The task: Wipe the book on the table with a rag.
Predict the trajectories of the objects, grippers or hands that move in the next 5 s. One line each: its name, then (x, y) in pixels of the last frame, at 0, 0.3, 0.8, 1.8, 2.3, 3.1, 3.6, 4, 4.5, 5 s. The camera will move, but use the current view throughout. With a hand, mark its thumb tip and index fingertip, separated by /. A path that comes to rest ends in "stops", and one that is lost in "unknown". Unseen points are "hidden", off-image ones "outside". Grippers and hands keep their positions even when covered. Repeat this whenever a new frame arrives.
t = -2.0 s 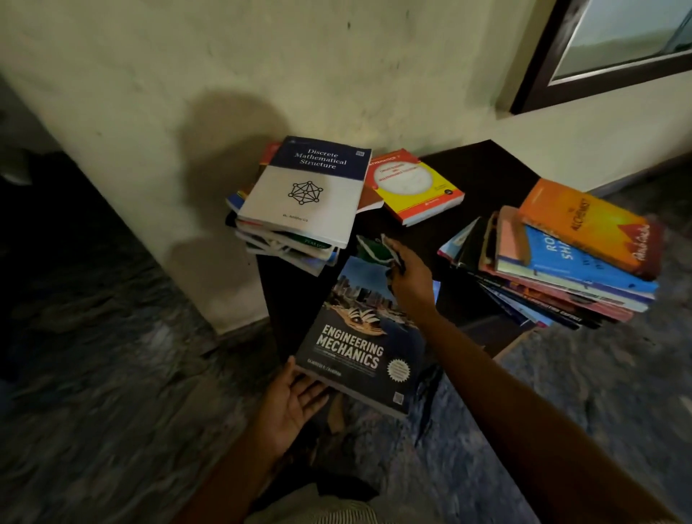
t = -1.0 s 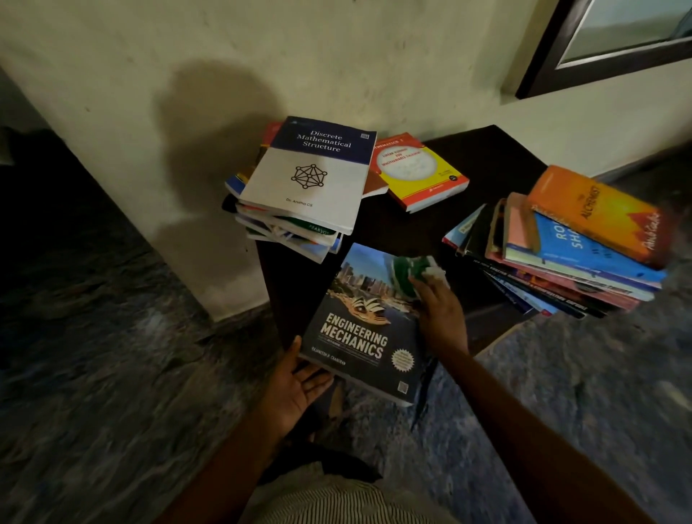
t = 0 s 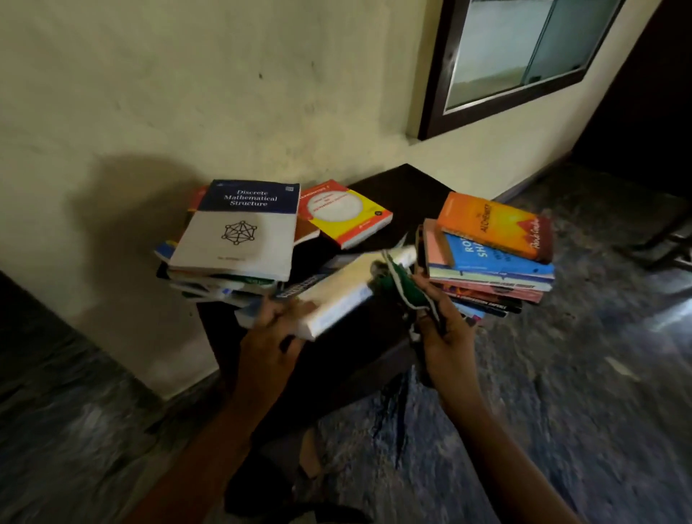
green and white rag: (403, 285) (384, 346) (337, 282) (316, 361) (329, 318) (345, 223) (332, 243) (393, 248) (408, 270) (395, 239)
Engineering Mechanics book: (330, 292) (322, 351) (322, 357) (323, 353) (306, 352) (261, 181) (250, 220) stops
red and yellow Mathematics book: (342, 212) (342, 212) (342, 212) (342, 212) (342, 212) (342, 212) (342, 212) (342, 212) (340, 170) (348, 175)
left hand: (310, 323)/(309, 312) (322, 432)/(325, 402) (295, 421)/(299, 419) (267, 410)/(300, 419) (293, 374)/(287, 366) (223, 206)/(249, 180) (245, 266)/(252, 222) (336, 245)/(339, 246) (336, 229)/(348, 234) (345, 226)/(350, 223)
right hand: (422, 315)/(412, 281) (402, 364)/(388, 335) (357, 305)/(345, 279) (322, 403)/(312, 383) (356, 329)/(332, 307) (370, 225)/(349, 200) (355, 249)/(334, 225) (416, 262)/(399, 232) (430, 291)/(414, 256) (415, 260)/(406, 225)

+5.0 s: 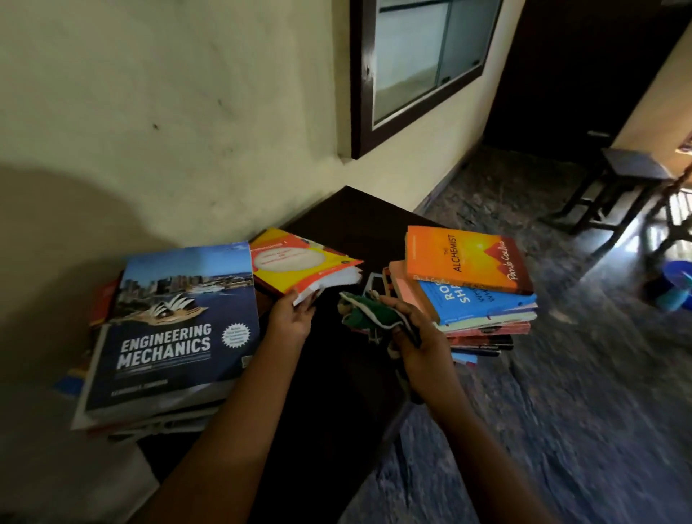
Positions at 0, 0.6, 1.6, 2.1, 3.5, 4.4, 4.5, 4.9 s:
green and white rag: (371, 314) (321, 408) outside (314, 373) (401, 429) (254, 424) (229, 482) (320, 375)
red and yellow Mathematics book: (301, 264) (338, 384) (316, 484) (316, 484) (302, 478) (302, 501) stops
left hand: (302, 290)/(305, 282) (304, 484)/(304, 432) outside outside outside/(333, 507) outside outside outside
right hand: (398, 331)/(381, 298) (370, 398)/(332, 379) outside (332, 390)/(315, 365) (423, 448)/(406, 421) (281, 446)/(261, 427) outside/(234, 501) (355, 398)/(332, 369)

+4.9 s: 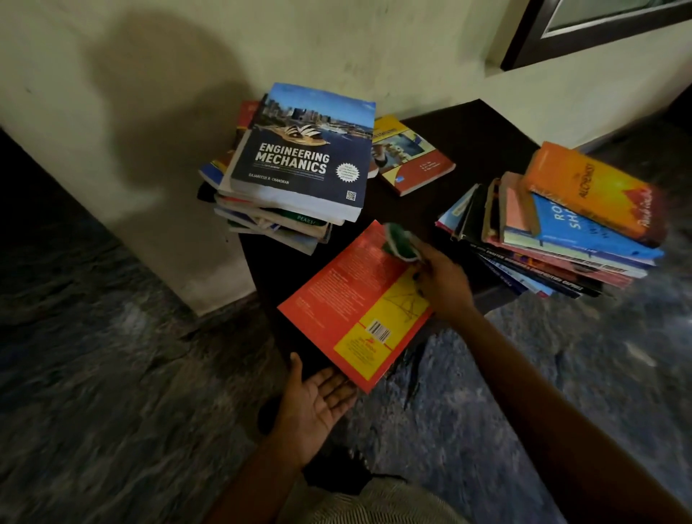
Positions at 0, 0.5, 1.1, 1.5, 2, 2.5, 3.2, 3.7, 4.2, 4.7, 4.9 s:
green and white rag: (400, 243) (335, 356) (427, 269) (516, 197) (454, 189) (472, 213) (527, 183) (510, 122) (519, 106) (557, 137) (483, 251)
red and yellow Mathematics book: (362, 305) (362, 305) (365, 295) (442, 163) (318, 144) stops
Business Statistics book: (409, 154) (409, 154) (409, 154) (409, 154) (409, 154) (409, 154) (409, 154) (410, 141) (420, 111) (537, 133) (490, 272)
left hand: (299, 353)/(342, 369) (308, 354)/(344, 362) (354, 313)/(341, 288) (408, 170)/(390, 145) (305, 198)/(344, 161) (385, 246)/(393, 217) (384, 181)/(381, 188) (403, 171)/(403, 179) (420, 138)/(405, 139) (514, 199)/(458, 181) (454, 340)/(405, 298)
right hand: (422, 273)/(412, 243) (357, 373)/(340, 347) (453, 285)/(442, 252) (530, 223)/(547, 170) (477, 214)/(478, 169) (483, 236)/(486, 194) (551, 202)/(552, 161) (532, 138)/(519, 107) (541, 123)/(529, 89) (589, 164)/(589, 118) (512, 262)/(495, 230)

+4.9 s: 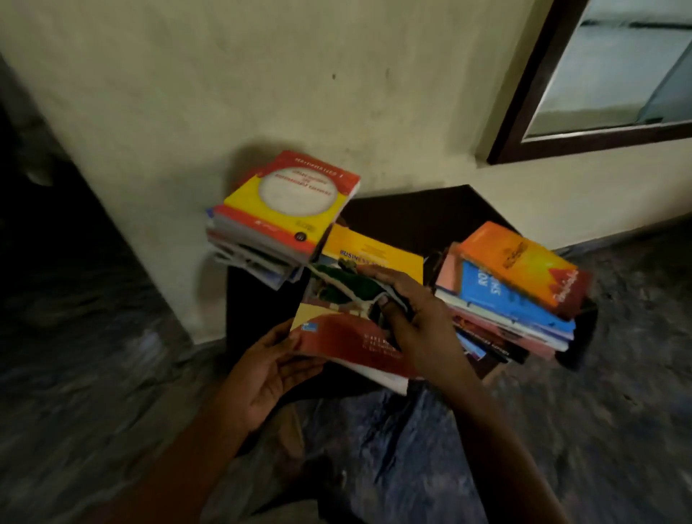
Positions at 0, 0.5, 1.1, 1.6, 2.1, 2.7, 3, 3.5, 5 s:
green and white rag: (355, 287) (319, 317) (244, 357) (358, 313) (281, 398) (386, 323) (356, 384) (370, 305) (345, 384)
Business Statistics book: (359, 305) (289, 354) (280, 346) (275, 349) (274, 350) (353, 277) (292, 333) (284, 343) (296, 339)
left hand: (307, 349)/(311, 325) (221, 366)/(237, 372) (207, 364)/(237, 367) (217, 372)/(236, 370) (231, 375)/(245, 369) (281, 291)/(302, 280) (254, 377)/(279, 366) (232, 397)/(255, 367) (269, 410)/(292, 375)
right hand: (384, 301)/(360, 271) (322, 321)/(302, 293) (229, 382)/(225, 358) (339, 342)/(341, 313) (265, 433)/(255, 386) (352, 353)/(348, 312) (338, 410)/(331, 368) (351, 328)/(363, 299) (321, 414)/(327, 376)

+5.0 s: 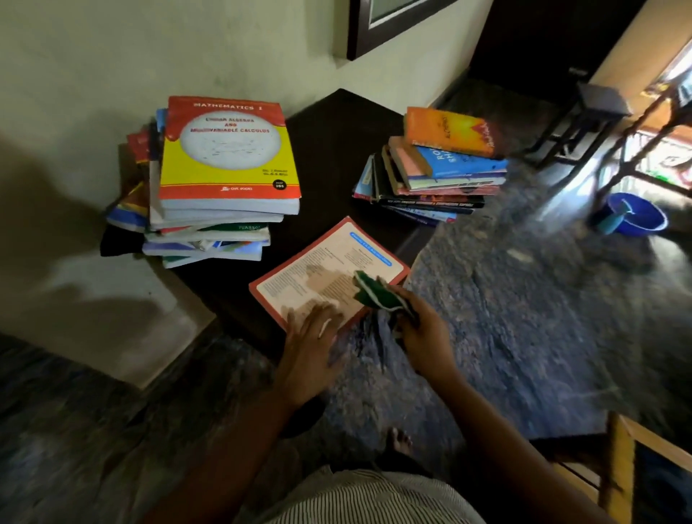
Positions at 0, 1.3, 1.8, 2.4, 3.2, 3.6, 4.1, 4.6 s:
green and white rag: (379, 294) (291, 255) (296, 260) (302, 267) stops
red and yellow Mathematics book: (229, 151) (229, 151) (231, 156) (253, 170) (455, 168) (638, 195) (626, 184) (564, 96)
Business Statistics book: (329, 281) (172, 374) (118, 341) (149, 344) (392, 224) (581, 209) (571, 167) (520, 97)
left hand: (347, 348)/(339, 312) (110, 397)/(124, 384) (71, 376)/(77, 364) (106, 374)/(112, 360) (357, 227)/(362, 212) (569, 192)/(572, 185) (565, 154)/(560, 155) (504, 101)/(500, 102)
right hand: (401, 315)/(389, 286) (292, 280)/(284, 257) (163, 206)/(184, 162) (196, 224)/(222, 172) (491, 173)/(495, 132) (691, 207)/outside (663, 180)/(664, 157) (591, 88)/(579, 77)

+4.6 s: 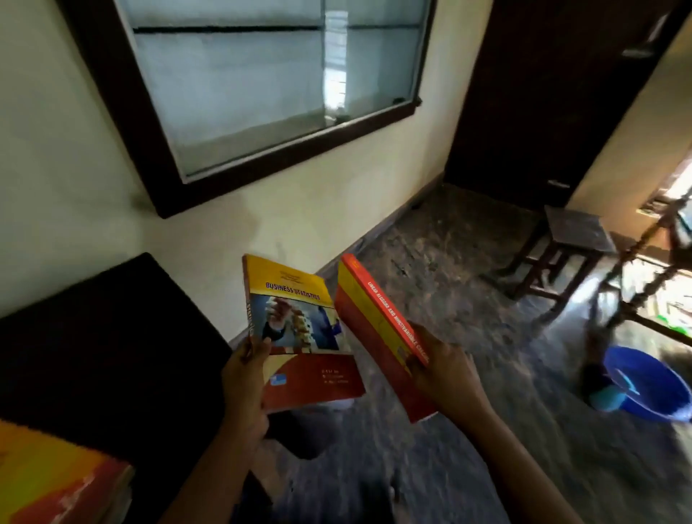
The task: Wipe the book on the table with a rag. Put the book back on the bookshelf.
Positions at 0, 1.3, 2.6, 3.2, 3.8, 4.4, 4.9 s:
red and yellow Mathematics book: (384, 333) (155, 310) hidden hidden hidden hidden hidden
Business Statistics book: (299, 333) (160, 366) hidden hidden hidden hidden hidden
sliding glass cabinet door: (373, 49) hidden outside outside outside (328, 2) (295, 8)
left hand: (270, 339)/(270, 336) (194, 301)/(188, 298) (359, 64)/(370, 48) (364, 60)/(365, 53) (366, 76)/(373, 58) (356, 92)/(351, 70) (324, 101)/(312, 73)
right hand: (400, 349)/(400, 309) (212, 298)/(194, 298) (382, 57)/(390, 62) (364, 58)/(373, 56) (389, 77)/(396, 80) (372, 85)/(378, 84) (353, 101)/(353, 90)

